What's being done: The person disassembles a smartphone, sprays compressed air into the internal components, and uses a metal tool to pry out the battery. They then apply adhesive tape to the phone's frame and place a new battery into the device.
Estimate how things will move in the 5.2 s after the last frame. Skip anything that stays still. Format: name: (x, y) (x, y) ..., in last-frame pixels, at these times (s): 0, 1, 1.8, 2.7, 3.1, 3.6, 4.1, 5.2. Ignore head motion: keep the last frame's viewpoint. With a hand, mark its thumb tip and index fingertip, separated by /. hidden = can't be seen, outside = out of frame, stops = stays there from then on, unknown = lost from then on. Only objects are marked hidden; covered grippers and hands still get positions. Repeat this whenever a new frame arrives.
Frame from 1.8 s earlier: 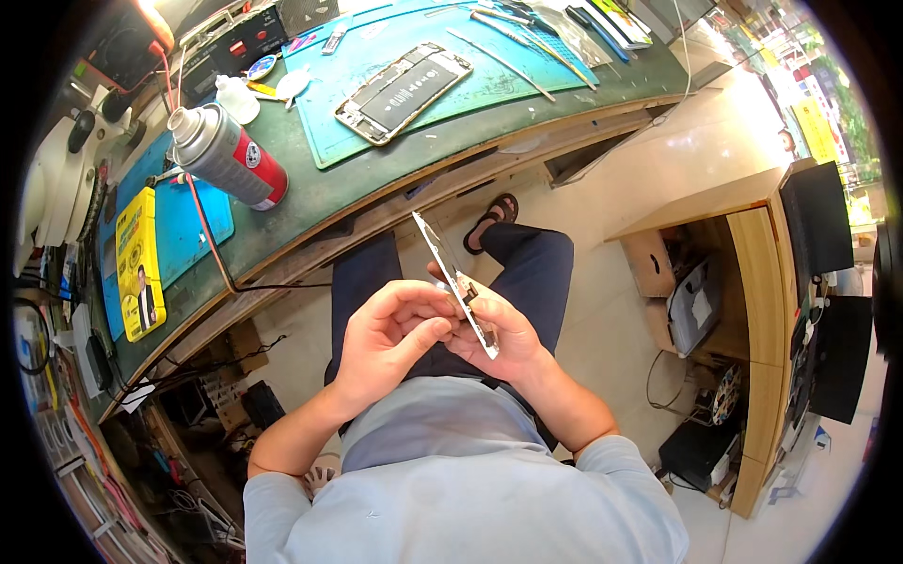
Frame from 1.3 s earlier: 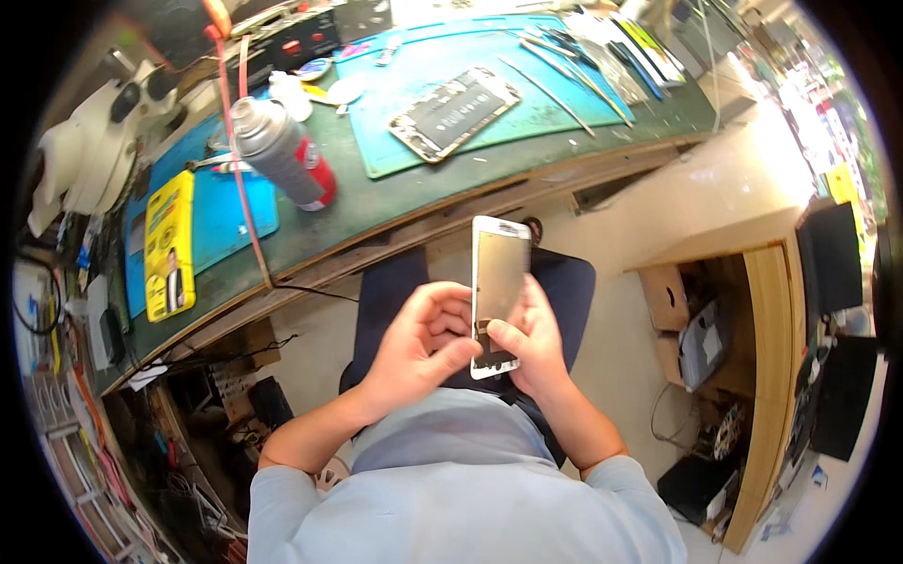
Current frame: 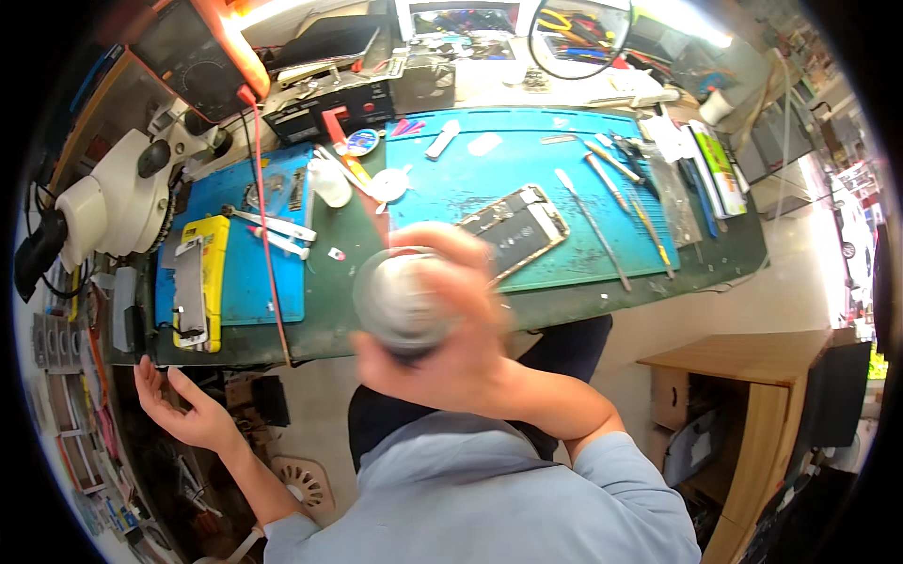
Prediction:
spray can with red straw: (405, 303) (642, 375) (633, 375) (636, 360) (637, 353) (634, 351) (633, 361) (641, 401)
opened smartphone body with battery: (511, 234) (502, 275) (505, 275) (504, 275) (504, 275) (504, 276) (504, 276) (444, 286)
left hand: (170, 369)/(141, 361) (471, 305)/(514, 215) stops
right hand: (371, 324)/(380, 250) (606, 380)/(643, 343) (598, 382)/(630, 344) (602, 365)/(636, 325) (605, 355)/(639, 317) (603, 355)/(635, 315) (602, 365)/(636, 326) (606, 410)/(671, 369)

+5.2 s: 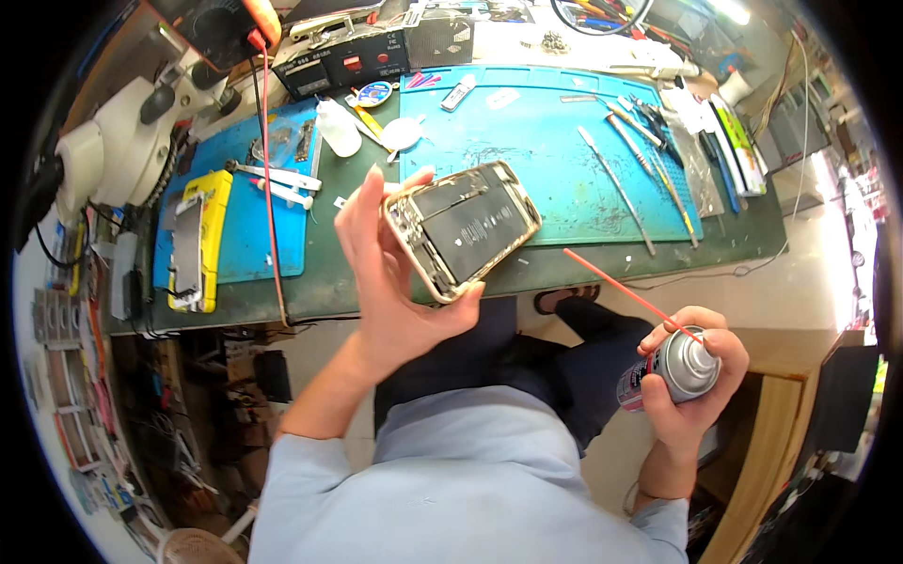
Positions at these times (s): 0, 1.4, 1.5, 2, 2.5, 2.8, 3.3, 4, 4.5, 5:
spray can with red straw: (672, 372) (608, 410) (609, 409) (610, 408) (608, 407) (610, 404) (617, 407) (622, 409) (623, 411) (615, 416)
opened smartphone body with battery: (461, 230) (479, 251) stops
left hand: (485, 286)/(373, 166) (504, 318)/(414, 281) (505, 317)/(414, 280) (505, 319)/(411, 280) (505, 317)/(411, 279) (505, 318)/(411, 278) (504, 313)/(409, 272) (503, 314)/(408, 274) (506, 321)/(403, 270) (501, 318)/(399, 267)
right hand: (634, 381)/(706, 335) (556, 421)/(576, 395) (556, 420)/(577, 394) (556, 420)/(577, 394) (557, 420)/(577, 391) (556, 419)/(580, 389) (563, 426)/(598, 391) (568, 427)/(601, 395) (572, 426)/(602, 397) (569, 432)/(595, 403)

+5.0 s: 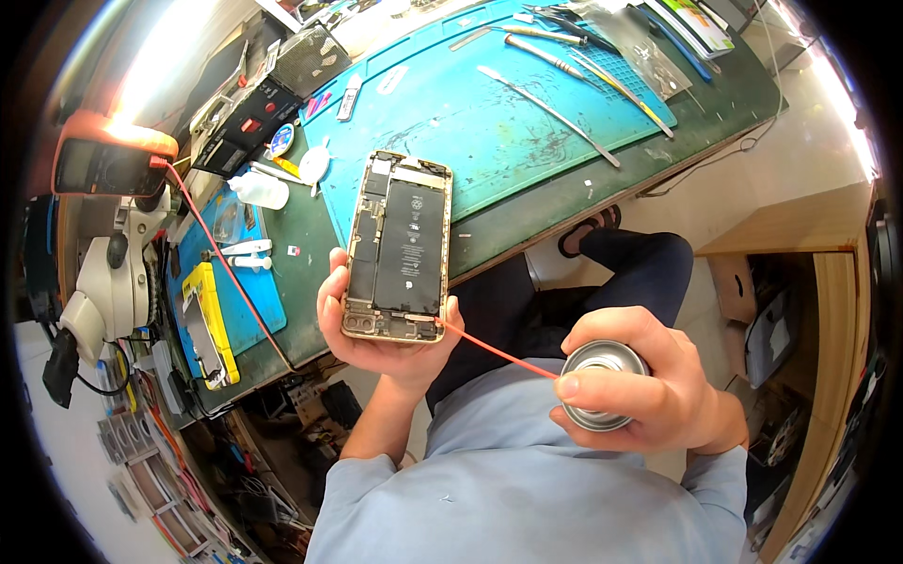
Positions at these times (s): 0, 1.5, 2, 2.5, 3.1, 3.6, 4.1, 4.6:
spray can with red straw: (602, 386) (565, 379) (572, 371) (592, 375) (605, 371) (789, 187) (753, 70) (756, 77)
opened smartphone body with battery: (399, 248) (395, 244) (399, 243) (398, 245) (393, 243) (386, 225) (431, 185) (444, 183)
left hand: (464, 303)/(323, 301) (435, 292)/(312, 278) (440, 292)/(314, 278) (459, 297)/(331, 286) (449, 292)/(319, 284) (384, 292)/(296, 217) (405, 272)/(364, 170) (457, 250)/(419, 139)
right hand: (562, 410)/(555, 385) (537, 406)/(533, 381) (542, 401)/(541, 372) (552, 396)/(546, 370) (557, 397)/(564, 362) (789, 178)/(849, 155) (742, 49)/(794, 50) (748, 64)/(766, 60)

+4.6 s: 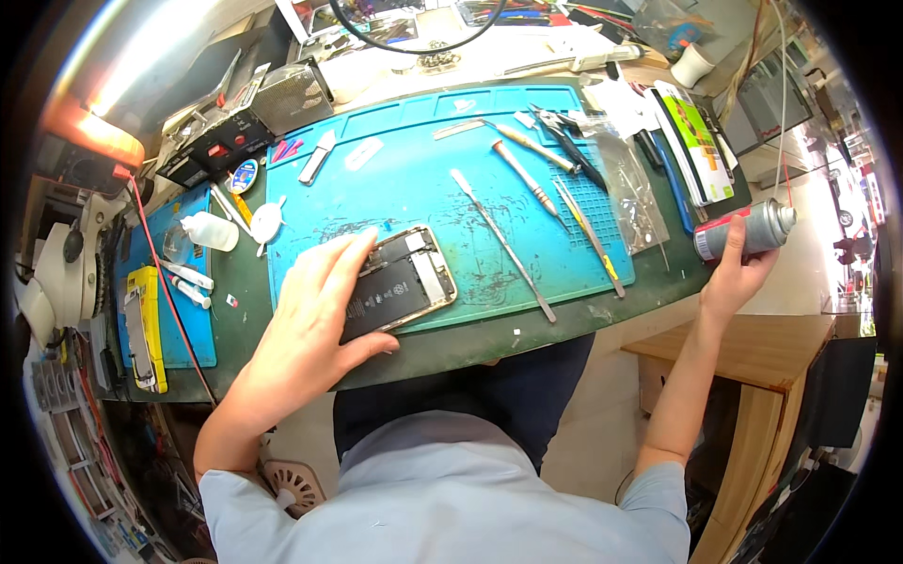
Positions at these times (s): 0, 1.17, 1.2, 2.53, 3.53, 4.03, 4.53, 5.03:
spray can with red straw: (742, 233) (513, 489) (515, 485) (514, 455) (509, 436) (530, 436) (740, 260) (729, 256)
opened smartphone body with battery: (387, 285) hidden hidden hidden hidden (381, 323) (371, 277) (361, 256)
right hand: (740, 220)/(761, 216) (522, 459)/(537, 466) (523, 458)/(540, 463) (516, 446)/(521, 441) (515, 423)/(534, 406) (536, 427)/(586, 392) (750, 225)/(804, 220) (706, 249)/(743, 241)

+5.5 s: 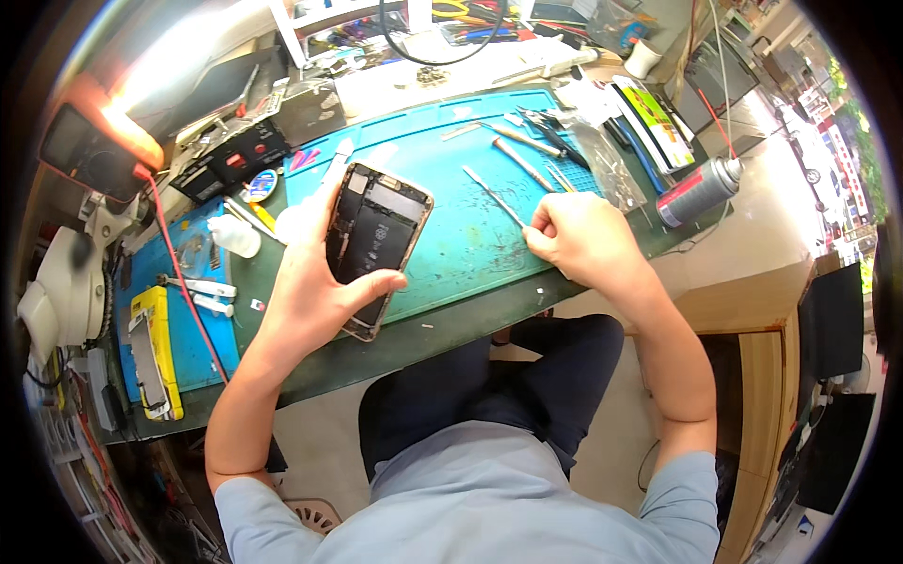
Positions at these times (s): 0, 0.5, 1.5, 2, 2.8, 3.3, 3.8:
opened smartphone body with battery: (374, 248) (353, 250) (371, 275) stops
flat metal pry tool: (512, 214) (569, 194) (535, 252) (524, 259) (535, 248) (522, 281) (530, 245)
left hand: (399, 278)/(344, 168) (364, 230)/(359, 207) (374, 246)/(392, 227) (392, 266)/(395, 228) (406, 277)/(403, 232) (396, 268)/(388, 231) (398, 274)/(390, 233)
right hand: (530, 231)/(543, 233) (511, 220)/(500, 204) (455, 242)/(454, 231) (455, 239)/(449, 235) (477, 239)/(455, 238) (453, 253)/(446, 246) (478, 235)/(452, 241)

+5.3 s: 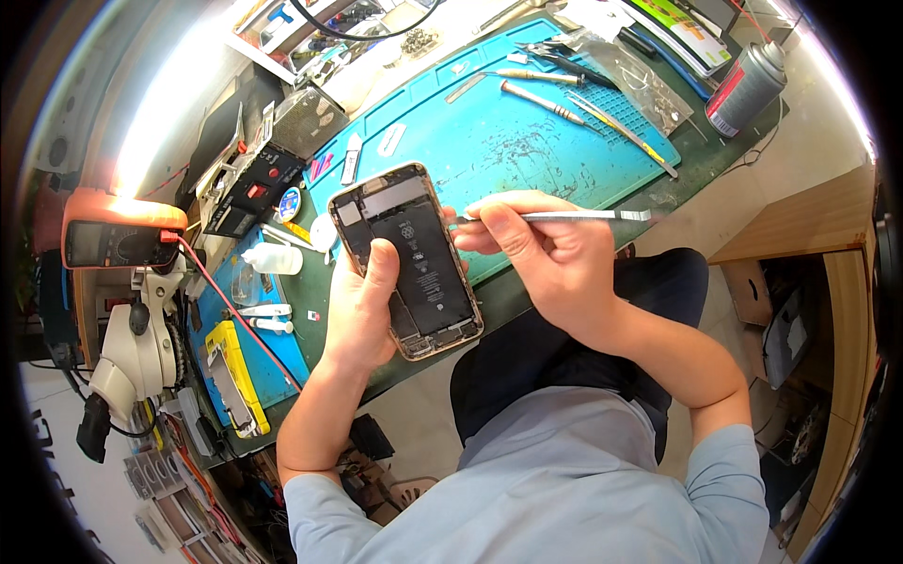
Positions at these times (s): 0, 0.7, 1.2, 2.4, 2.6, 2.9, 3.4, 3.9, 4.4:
opened smartphone body with battery: (406, 261) (406, 270) (405, 270) (348, 271) (331, 279) stops
flat metal pry tool: (553, 216) (565, 199) (565, 201) (529, 330) (519, 359) (525, 363) (522, 335) (538, 331) (524, 341)
left hand: (371, 238)/(420, 210) (386, 259)/(423, 215) (374, 269)/(426, 220) (385, 270)/(305, 278) (386, 281)/(320, 279) (393, 283)/(332, 266) (392, 288)/(339, 271) (357, 304)/(330, 280) (337, 309)/(325, 278)
right hand: (491, 211)/(472, 210) (506, 197)/(473, 205) (505, 204)/(474, 212) (450, 318)/(438, 292) (446, 355)/(422, 305) (441, 340)/(418, 305) (450, 333)/(423, 305) (454, 334)/(424, 306) (444, 325)/(420, 303)

